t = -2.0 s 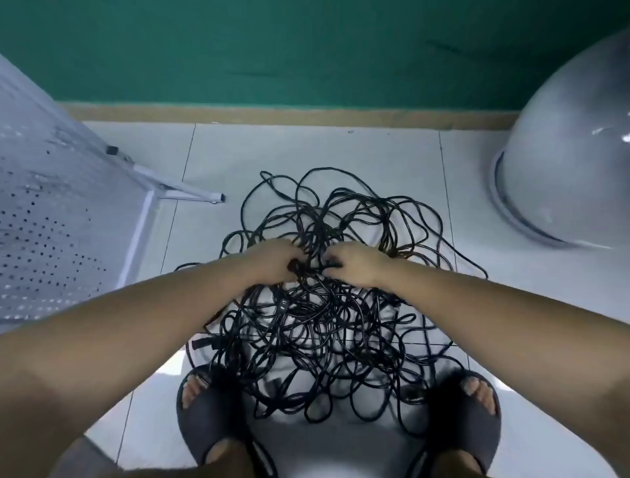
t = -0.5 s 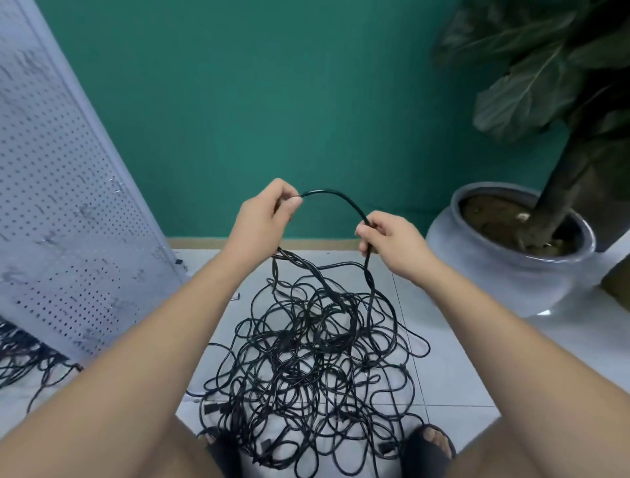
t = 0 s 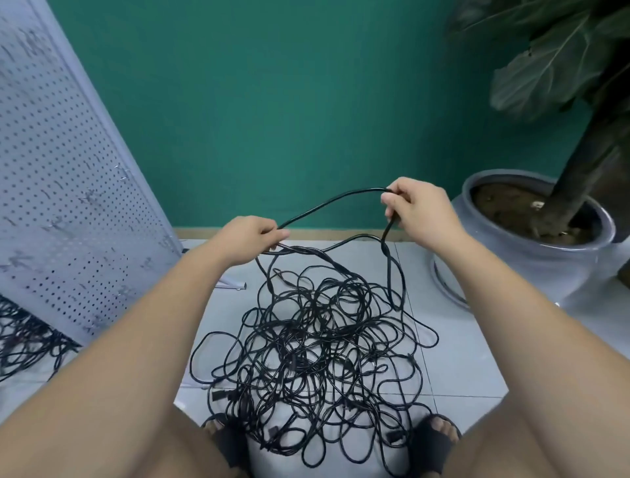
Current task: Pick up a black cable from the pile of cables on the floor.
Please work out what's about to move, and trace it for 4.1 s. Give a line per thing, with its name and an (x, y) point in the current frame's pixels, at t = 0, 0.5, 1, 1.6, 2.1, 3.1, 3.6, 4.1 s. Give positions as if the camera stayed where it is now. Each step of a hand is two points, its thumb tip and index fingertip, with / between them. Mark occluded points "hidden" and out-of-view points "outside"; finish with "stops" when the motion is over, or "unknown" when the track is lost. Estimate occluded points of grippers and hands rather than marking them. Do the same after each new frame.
black power cable: (335, 200) (317, 216) (313, 227) (308, 228) (329, 248) (346, 279) (354, 303) (372, 341)
left hand: (287, 229)/(262, 245) (309, 188)/(293, 202) (316, 180)/(311, 180) (312, 188)/(309, 191) (333, 289)/(331, 269) (317, 331)/(313, 309) (351, 343)/(344, 326) (363, 350)/(362, 344)
right hand: (389, 199)/(388, 210) (327, 234)/(336, 240) (311, 288)/(334, 299) (311, 261)/(319, 270) (334, 220)/(344, 234) (372, 247)/(378, 256) (389, 288)/(394, 295) (418, 365)/(418, 359)

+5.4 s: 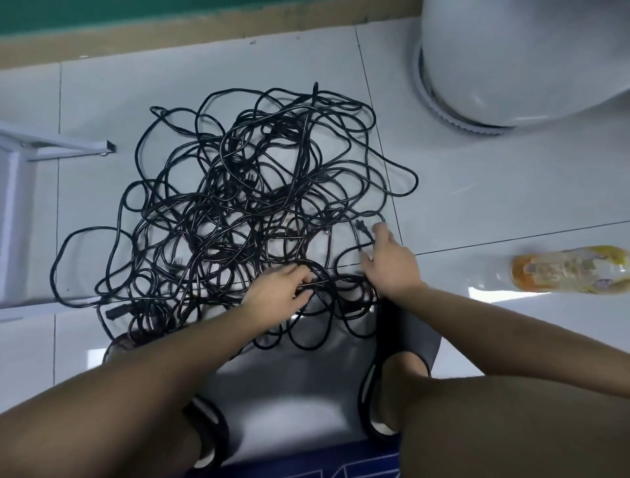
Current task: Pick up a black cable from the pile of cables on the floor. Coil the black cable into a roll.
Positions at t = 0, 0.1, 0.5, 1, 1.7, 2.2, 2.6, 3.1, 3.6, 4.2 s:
black power cable: (340, 271) (349, 261) (364, 216) (370, 86) hidden hidden hidden hidden hidden hidden
left hand: (310, 287)/(308, 279) (315, 283)/(313, 272) (366, 243)/(361, 248) (299, 149)/(304, 189) unknown
right hand: (362, 251)/(375, 240) (371, 252)/(383, 249) (355, 199)/(369, 222) outside unknown

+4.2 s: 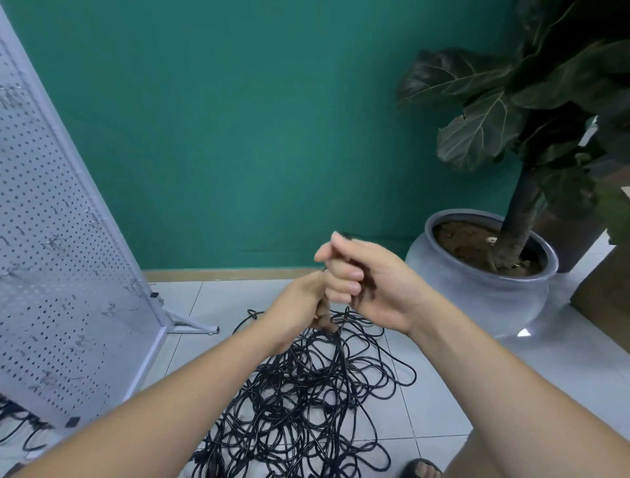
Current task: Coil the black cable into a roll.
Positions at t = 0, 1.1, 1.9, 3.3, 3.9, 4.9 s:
black power cable: (346, 281) (312, 278) (333, 291) (327, 275) (340, 265) (344, 244)
left hand: (334, 284)/(337, 295) (304, 275)/(302, 260) (322, 236)/(315, 271) (334, 262)/(316, 273) (321, 271)/(335, 312) (329, 310)/(339, 319)
right hand: (331, 240)/(316, 258) (313, 255)/(320, 311) (311, 257)/(313, 298) (330, 239)/(335, 284) (342, 222)/(352, 257) (318, 245)/(331, 251)

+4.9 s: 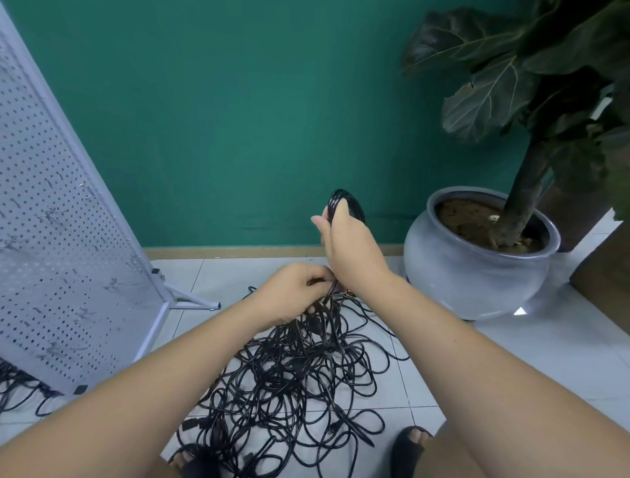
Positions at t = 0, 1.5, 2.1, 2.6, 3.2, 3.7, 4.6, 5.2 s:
black power cable: (344, 217) (346, 262) (349, 256) (359, 238) (337, 266) (345, 224) (335, 256) (330, 237)
left hand: (328, 283)/(338, 292) (304, 270)/(316, 259) (289, 279)/(302, 266) (322, 271)/(327, 278) (302, 214)/(308, 234) (334, 257)/(348, 293) (334, 258)/(321, 258) (317, 245)/(322, 274)
right hand: (317, 217)/(330, 224) (333, 287)/(353, 281) (330, 273)/(354, 274) (339, 243)/(362, 254) (315, 259)/(333, 274) (333, 202)/(350, 240) (328, 215)/(333, 268) (334, 195)/(329, 243)

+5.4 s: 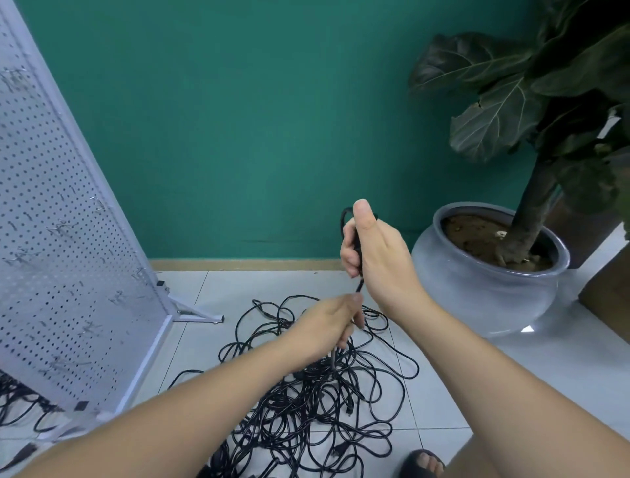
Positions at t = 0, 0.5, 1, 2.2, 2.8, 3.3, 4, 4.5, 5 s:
black power cable: (355, 241) (366, 256) (318, 298) (339, 294) (340, 287) (339, 277) (350, 236) (374, 223) (333, 294)
left hand: (359, 295)/(359, 328) (364, 303)/(344, 319) (325, 239)/(303, 239) (340, 283)/(331, 280) (328, 236)/(338, 282) (325, 207)/(317, 266) (330, 255)/(366, 271) (359, 323)/(360, 338) (328, 276)/(309, 270)
right hand: (358, 202)/(351, 248) (357, 226)/(360, 271) (324, 245)/(308, 309) (331, 239)/(324, 304) (334, 229)/(314, 303) (307, 272)/(315, 293) (337, 217)/(332, 245) (356, 220)/(359, 223) (316, 246)/(316, 291)

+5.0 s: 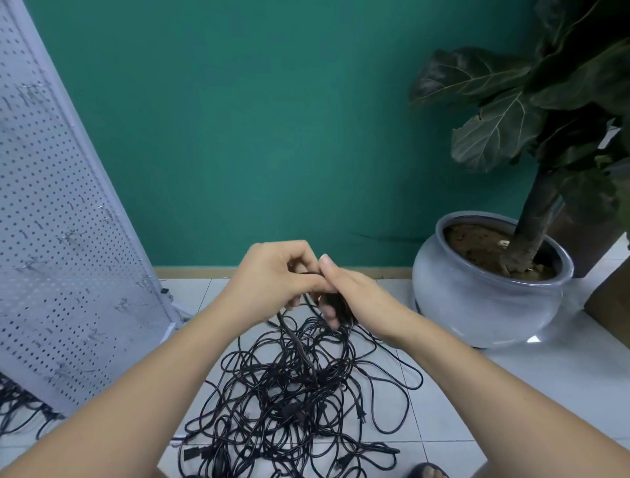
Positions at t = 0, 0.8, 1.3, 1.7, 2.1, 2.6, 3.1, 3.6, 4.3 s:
black power cable: (337, 304) (355, 237) (380, 244) (332, 303) (329, 293) (372, 228) (378, 243) (345, 318) (343, 270)
left hand: (332, 286)/(313, 279) (354, 278)/(371, 329) (363, 325)/(342, 338) (328, 286)/(315, 280) (325, 275)/(331, 301) (355, 315)/(352, 341) (350, 328)/(335, 345) (324, 281)/(305, 287) (322, 288)/(335, 282)
right hand: (320, 256)/(319, 300) (346, 217)/(355, 247) (350, 247)/(374, 255) (324, 262)/(330, 311) (333, 243)/(320, 296) (378, 206)/(360, 235) (347, 244)/(371, 258) (322, 275)/(332, 322) (347, 224)/(339, 271)

